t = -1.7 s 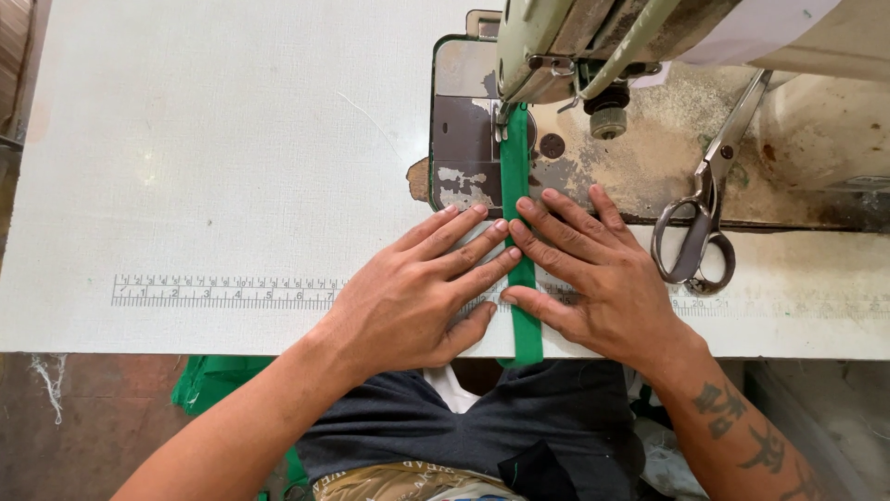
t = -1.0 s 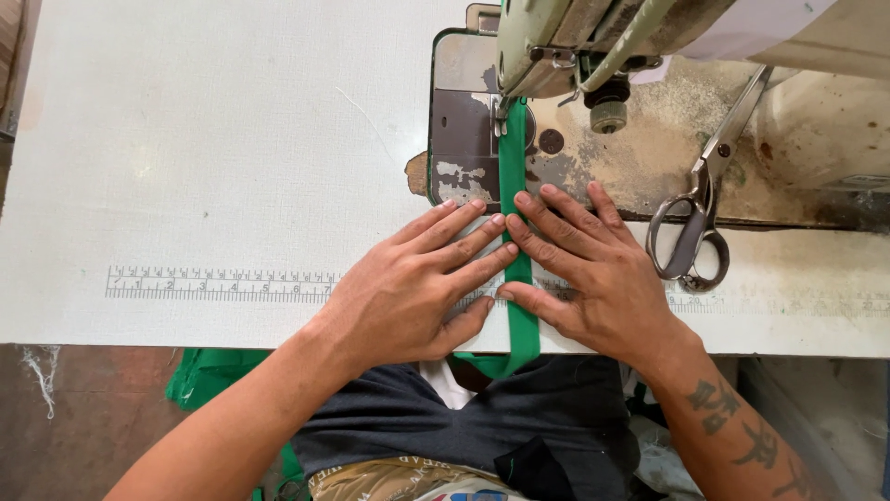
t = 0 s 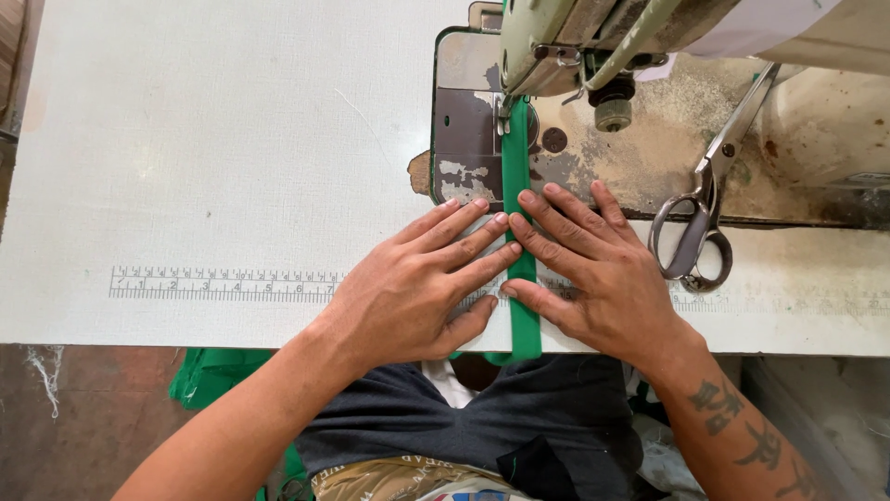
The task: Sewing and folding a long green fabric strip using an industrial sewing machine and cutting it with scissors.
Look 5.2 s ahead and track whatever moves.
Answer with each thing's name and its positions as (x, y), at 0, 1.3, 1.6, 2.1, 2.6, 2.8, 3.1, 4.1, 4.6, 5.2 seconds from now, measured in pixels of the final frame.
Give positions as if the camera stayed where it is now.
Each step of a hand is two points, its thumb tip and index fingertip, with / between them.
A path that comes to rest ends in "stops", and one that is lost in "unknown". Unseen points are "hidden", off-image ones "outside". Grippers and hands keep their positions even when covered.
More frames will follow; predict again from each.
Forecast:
long green fabric strip: (517, 237) (518, 236) (517, 234) (519, 234) (519, 240) (512, 156) (512, 186) (513, 171) (514, 156) (501, 71)
left hand: (498, 300)/(519, 246) (498, 300)/(519, 245) (499, 300)/(519, 244) (499, 300)/(518, 244) (499, 299)/(518, 245) (496, 299)/(518, 244) (495, 298)/(516, 243) (496, 295)/(516, 249) (496, 293)/(514, 246) (479, 24)/outside

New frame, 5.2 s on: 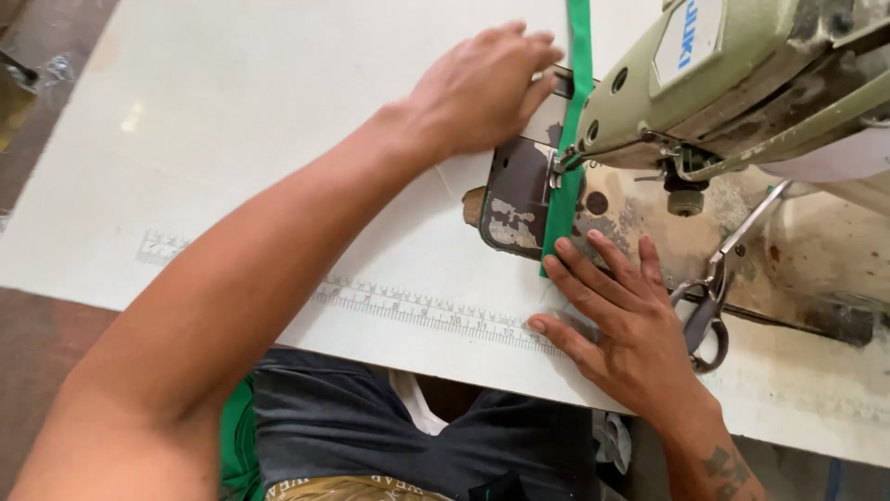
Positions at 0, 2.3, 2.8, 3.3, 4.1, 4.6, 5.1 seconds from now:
long green fabric strip: (572, 132) (590, 69) (505, 22) (367, 132) (373, 183) (373, 198) (370, 210)
large metal scissors: (719, 276) (719, 276) (719, 276) (719, 276) (737, 319) (715, 338) (629, 420)
left hand: (557, 85)/(566, 63) (617, 42)/outside outside (358, 269)/(375, 253) (431, 324)/(435, 298) stops

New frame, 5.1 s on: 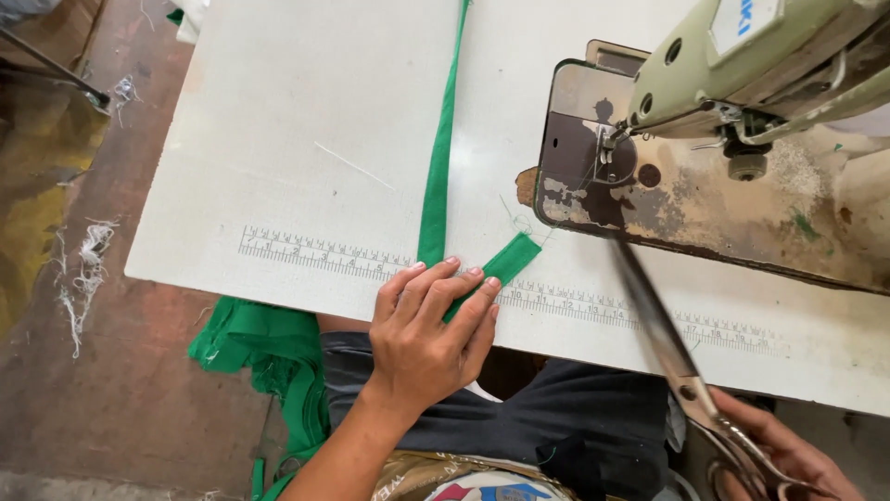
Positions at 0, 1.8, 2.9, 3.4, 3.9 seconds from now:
long green fabric strip: (435, 202) (419, 207) (468, 222) (482, 183) (372, 215)
large metal scissors: (688, 390) hidden (572, 366) (692, 305) (787, 258)
left hand: (496, 301)/(497, 283) (445, 152)/(460, 59) (450, 350)/(436, 217) (448, 346)/(473, 269) (312, 359)/(304, 345)

